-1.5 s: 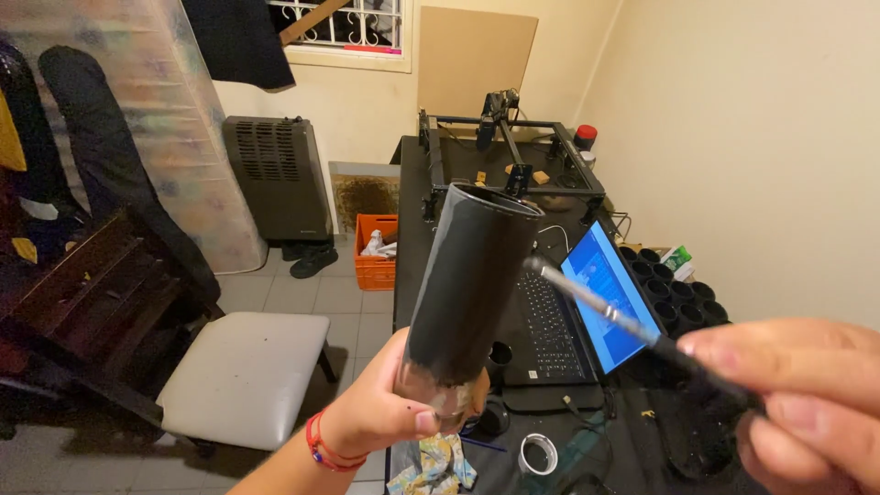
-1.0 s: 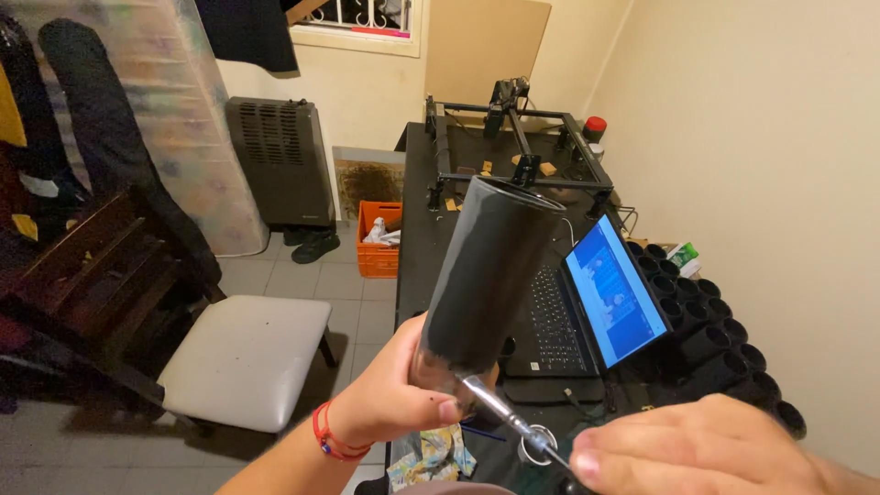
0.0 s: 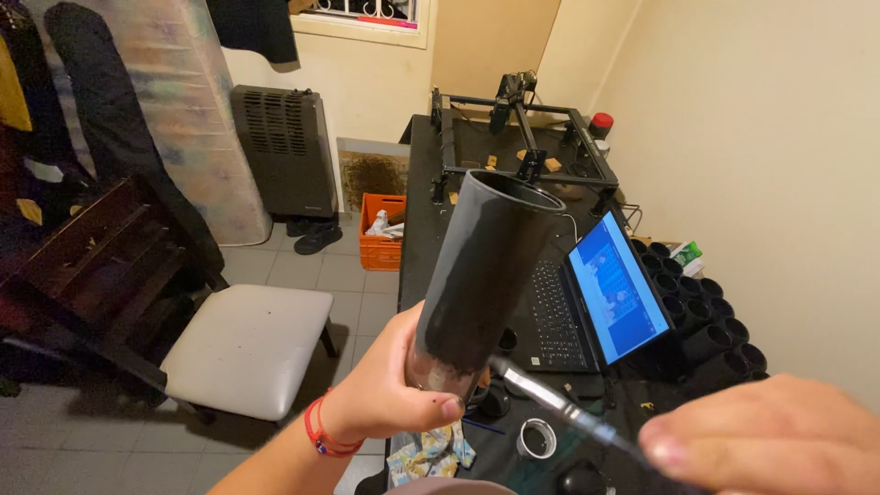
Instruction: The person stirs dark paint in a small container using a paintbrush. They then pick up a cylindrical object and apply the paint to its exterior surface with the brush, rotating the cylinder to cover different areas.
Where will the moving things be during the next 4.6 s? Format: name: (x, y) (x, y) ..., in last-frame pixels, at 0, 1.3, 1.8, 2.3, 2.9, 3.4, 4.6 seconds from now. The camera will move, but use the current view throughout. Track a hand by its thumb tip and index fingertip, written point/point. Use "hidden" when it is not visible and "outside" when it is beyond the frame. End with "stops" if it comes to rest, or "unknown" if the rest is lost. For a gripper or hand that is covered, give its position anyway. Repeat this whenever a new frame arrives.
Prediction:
tall black-painted glass: (481, 286) hidden hidden (286, 324) (382, 312) (382, 272) (373, 267)
black-handled paintbrush: (639, 454) (507, 389) (504, 407) (522, 387) (556, 402) (431, 326) (367, 350)
right hand: outside/(668, 456) (490, 383)/(492, 384) (484, 398)/(490, 399) (516, 383)/(517, 391) (584, 416)/(600, 416) (422, 364)/(443, 340) (373, 388)/(374, 343)

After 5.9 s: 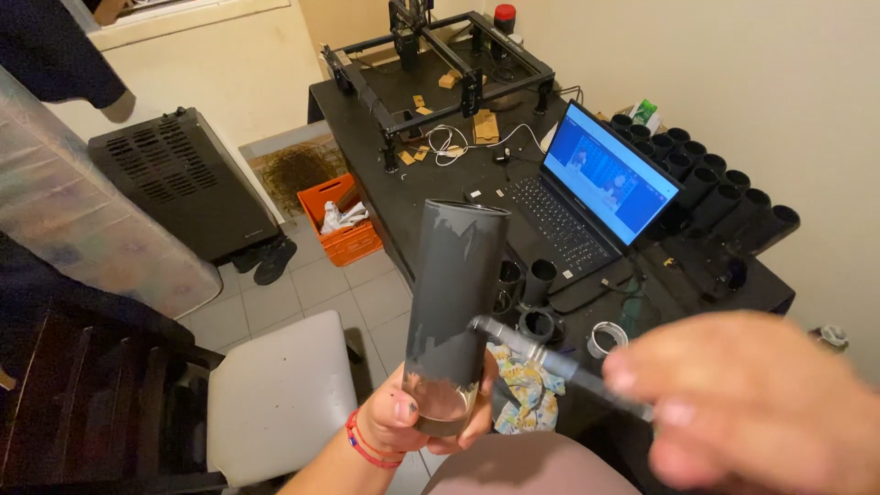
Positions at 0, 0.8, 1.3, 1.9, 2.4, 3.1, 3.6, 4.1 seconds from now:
tall black-painted glass: (454, 313) (473, 335) (482, 332) (493, 326) (495, 324) (498, 329) (498, 330) (500, 323)
black-handled paintbrush: (633, 403) (707, 348) (708, 375) (694, 391) (721, 358) (750, 346) (752, 361) (670, 373)
left hand: (415, 407)/(487, 381) (440, 440)/(505, 397) (467, 443)/(484, 409) (484, 427)/(490, 376) (482, 426)/(482, 381) (486, 429)/(490, 379) (485, 428)/(498, 376) (493, 413)/(489, 367)
right hand: (671, 456)/(673, 405) (781, 387)/(782, 359) (828, 425)/(806, 386) (810, 434)/(781, 399) (804, 413)/(800, 388) (837, 360)/(844, 366) (861, 388)/(856, 382) (732, 404)/(742, 390)

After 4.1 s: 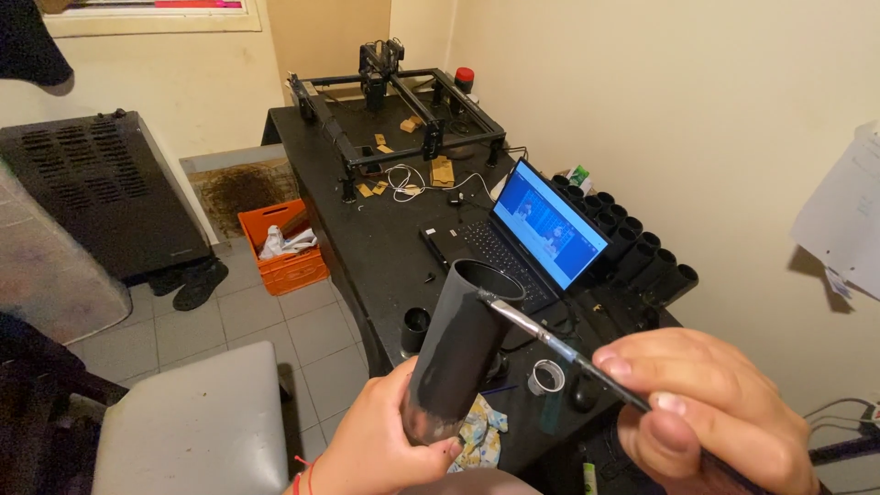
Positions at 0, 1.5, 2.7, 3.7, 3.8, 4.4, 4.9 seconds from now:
tall black-painted glass: (459, 355) (451, 355) (445, 343) (450, 326) (451, 325) (448, 322) (448, 335)
black-handled paintbrush: (622, 393) (598, 457) (586, 430) (574, 427) (597, 395) (571, 423) (607, 371)
left hand: (450, 444)/(446, 399) (451, 449)/(456, 423) (437, 435)/(447, 442) (450, 418)/(437, 401) (449, 416)/(438, 402) (453, 407)/(438, 391) (447, 427)/(448, 396)
right hand: (671, 417)/(676, 407) (619, 461)/(603, 437) (607, 435)/(601, 430) (572, 413)/(576, 409) (576, 399)/(590, 409) (543, 429)/(545, 426) (584, 369)/(588, 369)

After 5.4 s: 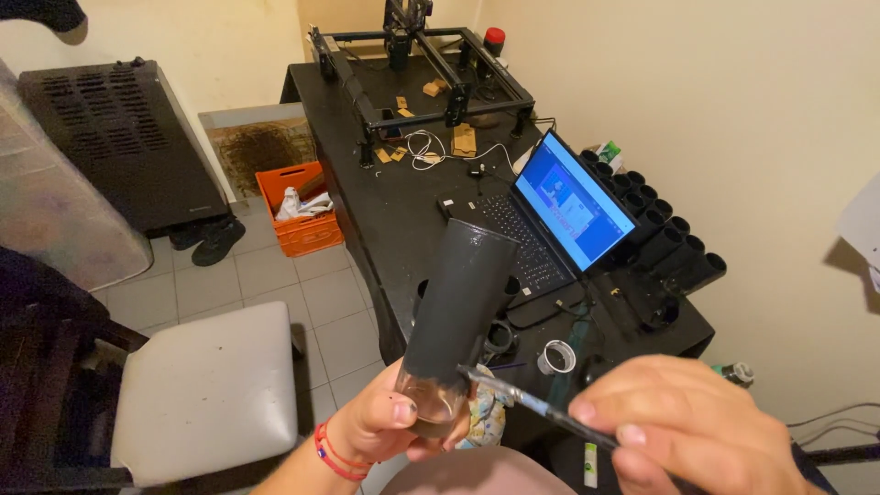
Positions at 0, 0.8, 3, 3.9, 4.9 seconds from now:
tall black-painted glass: (455, 325) (466, 332) (397, 374) hidden hidden
black-handled paintbrush: (598, 436) (618, 410) (803, 346) (607, 351) (509, 332)
left hand: (420, 417)/(462, 406) (421, 420)/(492, 398) (407, 469)/(412, 408) unknown
right hand: (628, 449)/(626, 430) (640, 428)/(631, 404) (879, 369)/(860, 350) (598, 350)/(600, 349) (490, 334)/(497, 335)

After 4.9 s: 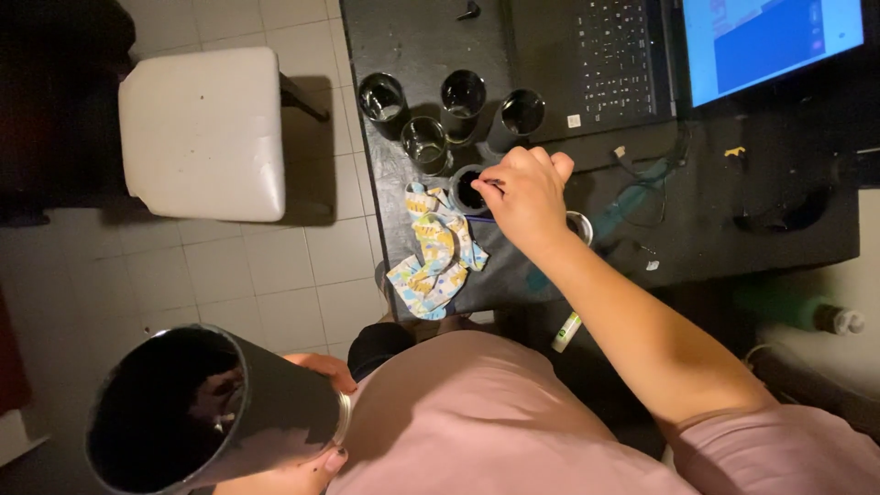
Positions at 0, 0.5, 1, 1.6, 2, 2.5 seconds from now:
tall black-painted glass: hidden (237, 370) (337, 290) hidden hidden (199, 245)
black-handled paintbrush: (506, 184) (518, 165) (675, 189) outside outside outside
right hand: (477, 179)/(485, 183) (508, 164)/(522, 188) (733, 161)/(721, 180) unknown

